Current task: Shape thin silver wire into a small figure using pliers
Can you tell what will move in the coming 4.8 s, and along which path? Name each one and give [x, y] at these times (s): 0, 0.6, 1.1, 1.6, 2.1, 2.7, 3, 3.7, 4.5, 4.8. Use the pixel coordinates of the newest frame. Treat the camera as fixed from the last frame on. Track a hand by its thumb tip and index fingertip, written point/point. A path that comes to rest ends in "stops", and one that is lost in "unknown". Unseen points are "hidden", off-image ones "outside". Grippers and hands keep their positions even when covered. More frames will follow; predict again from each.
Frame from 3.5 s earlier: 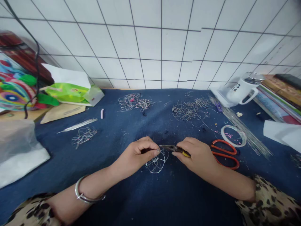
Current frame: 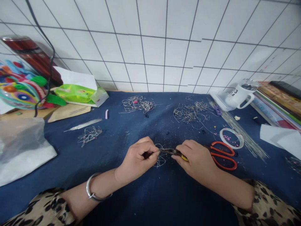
yellow-handled pliers: [177, 153] [178, 153] [178, 155] [178, 153] [178, 152] [179, 151] [177, 150] [175, 148] stops
round silver wire figure: [159, 156] [159, 161] [158, 161] [159, 163] [158, 163] [159, 159] [158, 156] [156, 153] [155, 151] [155, 149]
left hand: [158, 151]/[158, 156] [160, 153]/[159, 157] [159, 153]/[158, 157] [160, 152]/[161, 157] [160, 152]/[162, 155] [158, 149]/[160, 153] [157, 148]/[159, 151] [154, 145]/[156, 149] [152, 143]/[154, 148] [152, 143]/[155, 147]
right hand: [175, 155]/[178, 154] [175, 156]/[178, 154] [173, 159]/[177, 160] [175, 156]/[177, 155] [175, 156]/[177, 154] [177, 153]/[179, 152] [176, 152]/[179, 152] [173, 150]/[177, 150] stops

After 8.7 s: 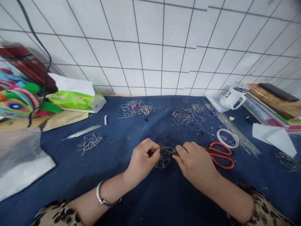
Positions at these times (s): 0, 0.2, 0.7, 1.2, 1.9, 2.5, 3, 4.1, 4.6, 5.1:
right hand: [176, 155]/[178, 152] [177, 155]/[178, 153] [176, 156]/[180, 156] [177, 157]/[180, 158] [178, 155]/[180, 155] [178, 156]/[180, 156] [176, 156]/[179, 156] [177, 156]/[179, 152] [177, 157]/[179, 157] [180, 157]/[180, 156]

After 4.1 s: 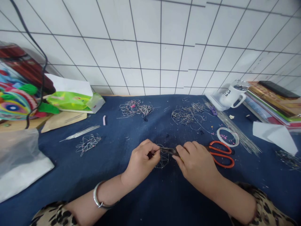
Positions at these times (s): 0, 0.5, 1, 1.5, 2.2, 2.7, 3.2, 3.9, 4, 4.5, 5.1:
round silver wire figure: [161, 157] [161, 160] [159, 160] [160, 161] [160, 164] [160, 164] [160, 159] [163, 160] [163, 163] [163, 166] [165, 164]
left hand: [158, 150]/[160, 154] [160, 151]/[158, 156] [159, 150]/[157, 154] [160, 152]/[161, 154] [161, 154]/[161, 157] [162, 153]/[162, 157] [161, 149]/[161, 154] [164, 153]/[163, 158] [165, 154]/[164, 159] [166, 155]/[165, 160] [166, 153]/[167, 155]
right hand: [177, 155]/[178, 152] [176, 156]/[178, 156] [179, 157]/[179, 156] [178, 157]/[179, 155] [177, 157]/[178, 153] [177, 157]/[177, 154] [175, 158]/[175, 156] [172, 157]/[172, 156] [172, 159]/[170, 153] [168, 167]/[170, 161] [171, 163]/[172, 158]

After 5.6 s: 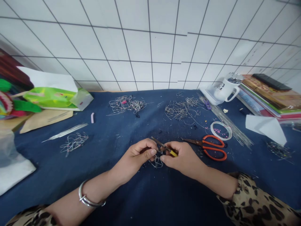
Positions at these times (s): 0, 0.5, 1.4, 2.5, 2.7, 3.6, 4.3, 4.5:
round silver wire figure: [157, 158] [158, 158] [158, 157] [161, 158] [161, 159] [162, 159] [161, 153] [162, 153]
left hand: [156, 149]/[157, 152] [156, 149]/[158, 154] [153, 150]/[157, 151] [154, 158]/[161, 158] [154, 160]/[161, 159] [154, 162]/[160, 159] [153, 159]/[159, 156] [153, 157]/[158, 155]
right hand: [164, 158]/[163, 155] [164, 158]/[161, 154] [164, 154]/[161, 153] [164, 156]/[159, 152] [164, 156]/[158, 153] [165, 158]/[164, 155] [167, 151]/[167, 151] [167, 150]/[167, 150]

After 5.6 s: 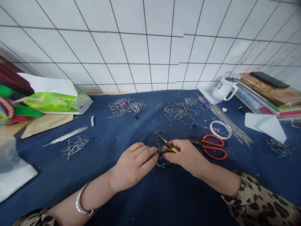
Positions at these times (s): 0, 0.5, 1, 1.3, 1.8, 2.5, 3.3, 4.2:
round silver wire figure: [161, 157] [160, 159] [162, 159] [161, 159] [157, 158] [149, 159] stops
left hand: [154, 159]/[159, 157] [154, 159]/[160, 157] [155, 159]/[158, 159] [153, 156]/[158, 157] [150, 152]/[154, 155] [147, 145]/[148, 149] [149, 146]/[150, 150] [147, 148]/[149, 154]
right hand: [164, 156]/[163, 153] [163, 160]/[163, 155] [164, 156]/[164, 153] [166, 154]/[165, 151] [165, 155]/[164, 152] [171, 153]/[170, 150] [173, 152]/[172, 149] [173, 152]/[175, 154]

